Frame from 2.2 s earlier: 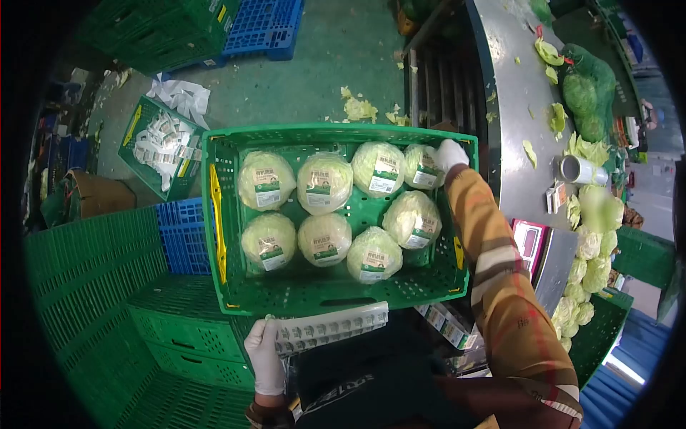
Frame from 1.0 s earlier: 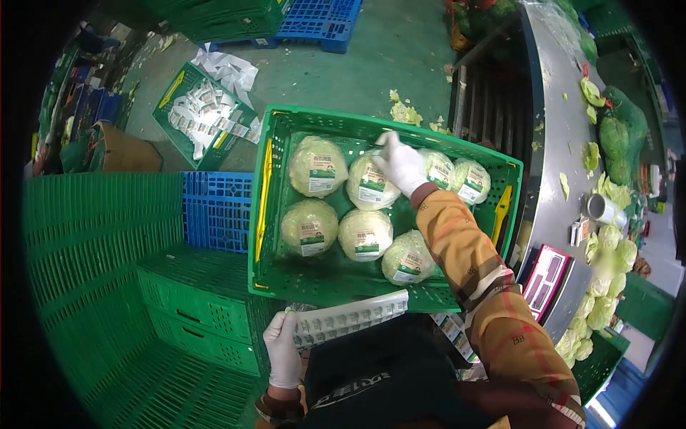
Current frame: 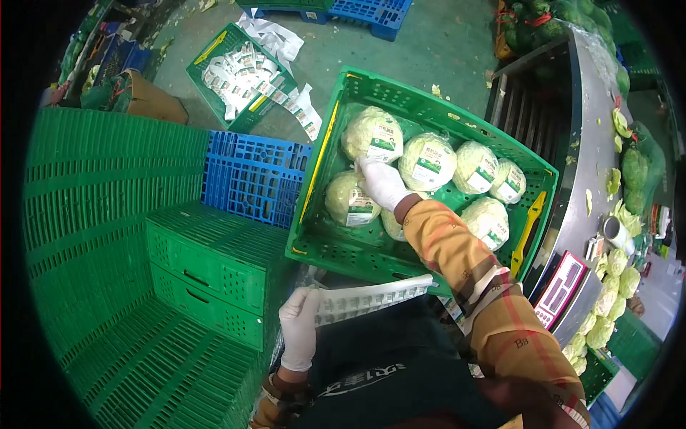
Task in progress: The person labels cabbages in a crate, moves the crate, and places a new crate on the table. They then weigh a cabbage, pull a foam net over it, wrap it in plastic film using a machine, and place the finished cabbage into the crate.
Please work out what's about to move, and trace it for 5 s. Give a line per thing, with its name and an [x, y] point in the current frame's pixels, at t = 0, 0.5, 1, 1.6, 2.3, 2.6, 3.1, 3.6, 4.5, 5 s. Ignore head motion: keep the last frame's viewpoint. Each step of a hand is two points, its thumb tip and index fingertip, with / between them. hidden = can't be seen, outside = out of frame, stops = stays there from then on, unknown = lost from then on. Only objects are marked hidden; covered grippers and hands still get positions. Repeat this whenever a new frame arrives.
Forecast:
sheet of small green stickers: [370, 299] [362, 301] [369, 316] [347, 286] [357, 281] [355, 285] [358, 291] [342, 277] [355, 278] [386, 253]
left hand: [316, 294]/[323, 293] [328, 289]/[334, 286] [341, 303]/[341, 304] [293, 271]/[303, 263] [305, 274]/[306, 266] [307, 278]/[308, 270] [315, 276]/[318, 274] [287, 262]/[295, 261] [297, 261]/[306, 258] [311, 238]/[330, 219]
right hand: [365, 178]/[361, 169] [343, 289]/[340, 275] [409, 214]/[411, 214] [415, 202]/[428, 196] [414, 282]/[411, 276] [414, 286]/[415, 274] [426, 298]/[419, 282] [469, 228]/[471, 232] [505, 212]/[508, 211] [507, 214]/[508, 217]

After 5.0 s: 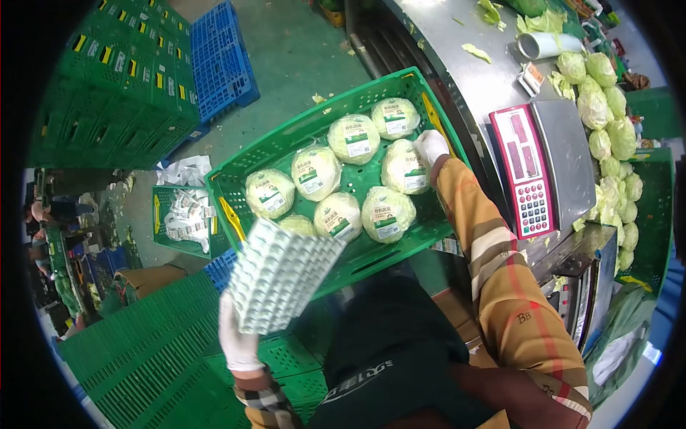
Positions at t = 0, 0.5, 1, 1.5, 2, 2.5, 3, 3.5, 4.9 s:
sheet of small green stickers: [281, 275] [436, 9] [484, 43] stops
empty green folding crate: [273, 359] [273, 359] [273, 359] [273, 359] [273, 346] [254, 356] [196, 338] [311, 165] [344, 177]
left hand: [226, 298]/[237, 279] [419, 19]/[420, 6] [443, 40]/[423, 24] [242, 292]/[221, 304] [267, 371]/[275, 380] [260, 379]/[265, 389] [214, 367]/[197, 371] [302, 220]/[287, 173] [347, 263]/[329, 260]
right hand: [412, 143]/[420, 143] [440, 233]/[442, 220] [476, 231]/[478, 215] [419, 249]/[411, 242] [350, 290]/[348, 285] [306, 313]/[306, 310] [296, 333]/[292, 332] [374, 281]/[369, 276] [413, 238]/[422, 225]

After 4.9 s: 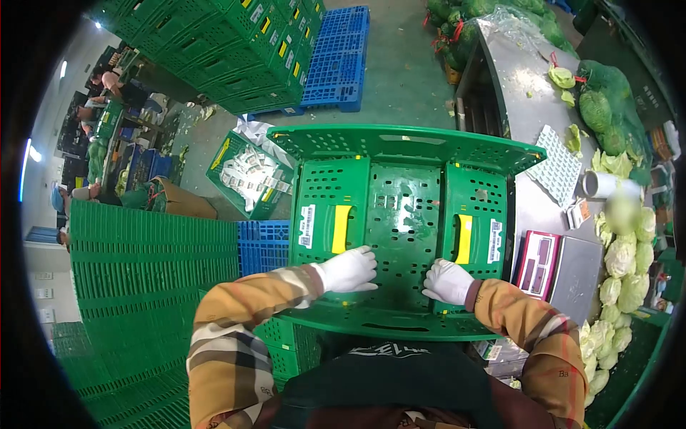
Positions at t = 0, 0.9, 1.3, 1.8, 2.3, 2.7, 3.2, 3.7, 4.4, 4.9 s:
empty green folding crate: [402, 225] [393, 237] [395, 234] [414, 261] [462, 224] stops
large pale green cabbage: [633, 292] [633, 292] [633, 292] [633, 292] [633, 292] [633, 292] [633, 294] [637, 289] [611, 380] [620, 349]
left hand: [374, 286]/[362, 278] [269, 247]/[258, 227] [271, 258]/[253, 232] [285, 282]/[269, 258] [451, 333]/[474, 317] [597, 361]/[615, 350] [635, 302]/[643, 269] [644, 288]/[637, 277] [621, 382]/[626, 356] [616, 358]/[635, 318]
right hand: [427, 294]/[437, 288] [542, 245]/[547, 222] [536, 250]/[543, 232] [542, 317]/[566, 309] outside outside outside outside [615, 400]/[630, 378] [614, 370]/[634, 358]

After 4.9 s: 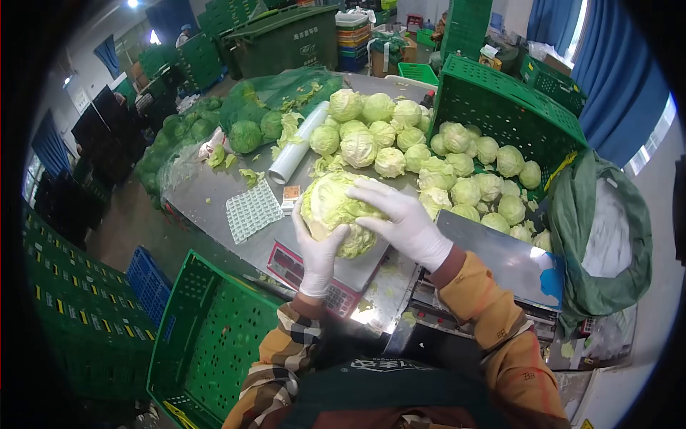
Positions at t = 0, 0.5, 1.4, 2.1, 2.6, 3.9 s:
large pale green cabbage: [341, 214] [309, 198] [319, 182] [313, 170] [305, 167] [406, 153]
left hand: [346, 223]/[306, 193] [278, 199]/[305, 184] [280, 186]/[306, 168] [281, 176]/[302, 157] [277, 172]/[303, 152] [345, 119]/[322, 102]
right hand: [360, 227]/[354, 187] [407, 131]/[409, 117] [351, 175]/[345, 152] [335, 178]/[342, 149] [340, 175]/[355, 141] [426, 153]/[417, 147]

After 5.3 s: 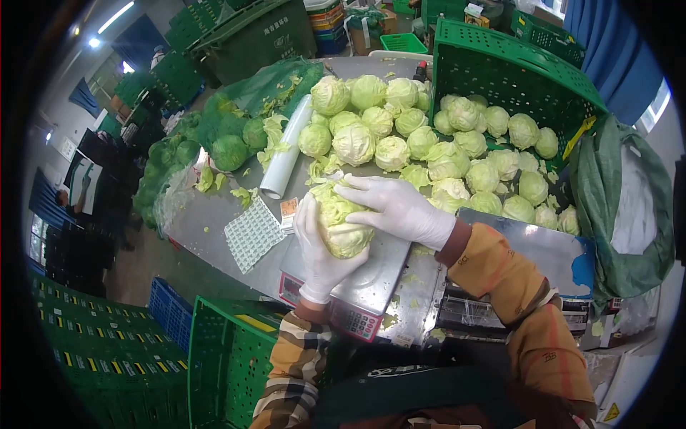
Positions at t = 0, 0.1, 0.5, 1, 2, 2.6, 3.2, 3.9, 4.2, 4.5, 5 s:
large pale green cabbage: [341, 220] [342, 219] [334, 216] [330, 220] [330, 218] [329, 239] [328, 225] [330, 224] [326, 225] [307, 222] [367, 242]
left hand: [362, 241]/[313, 199] [360, 244]/[307, 200] [356, 240]/[303, 202] [351, 240]/[306, 206] [348, 242]/[299, 205] [284, 233]/[312, 209] [285, 223]/[316, 206] [307, 227]/[314, 207] [298, 222]/[317, 207] [271, 220]/[307, 200] [363, 246]/[338, 219]
right hand: [353, 215]/[339, 189] [363, 211]/[348, 190] [361, 219]/[351, 208] [351, 220]/[338, 192] [363, 167]/[358, 155] [348, 198]/[348, 200] [354, 194]/[352, 186] [391, 158]/[390, 140] [357, 226]/[351, 212] [390, 155]/[395, 127] [550, 238]/[551, 228]

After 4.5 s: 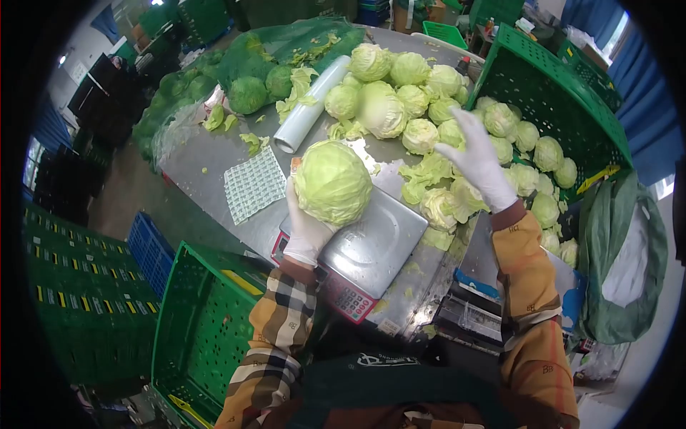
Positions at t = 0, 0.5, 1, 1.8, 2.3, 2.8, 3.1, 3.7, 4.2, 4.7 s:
large pale green cabbage: [332, 183] [390, 221] [364, 213] [363, 215] [363, 215] [363, 215] [363, 215] [355, 224] [384, 311] [414, 272]
white foam net sleeve: hidden hidden hidden [655, 317] [515, 409] [419, 372] [445, 303] [342, 235] [306, 339] [349, 298]
left hand: [291, 173]/[334, 160] [384, 224]/[362, 189] [348, 214]/[328, 186] [552, 291]/[553, 277] [525, 336]/[533, 305] [416, 311]/[439, 324] [418, 307]/[410, 314] [326, 212]/[357, 208] [355, 286]/[403, 272] [432, 301]/[414, 254]
right hand: [438, 138]/[450, 111] [559, 264]/[561, 255] [617, 281]/[621, 280] [653, 306]/[657, 299] [523, 330]/[527, 325] [474, 349]/[461, 351] [493, 254]/[481, 252] [396, 230]/[373, 215] [574, 229]/[551, 233] [435, 297]/[460, 240]

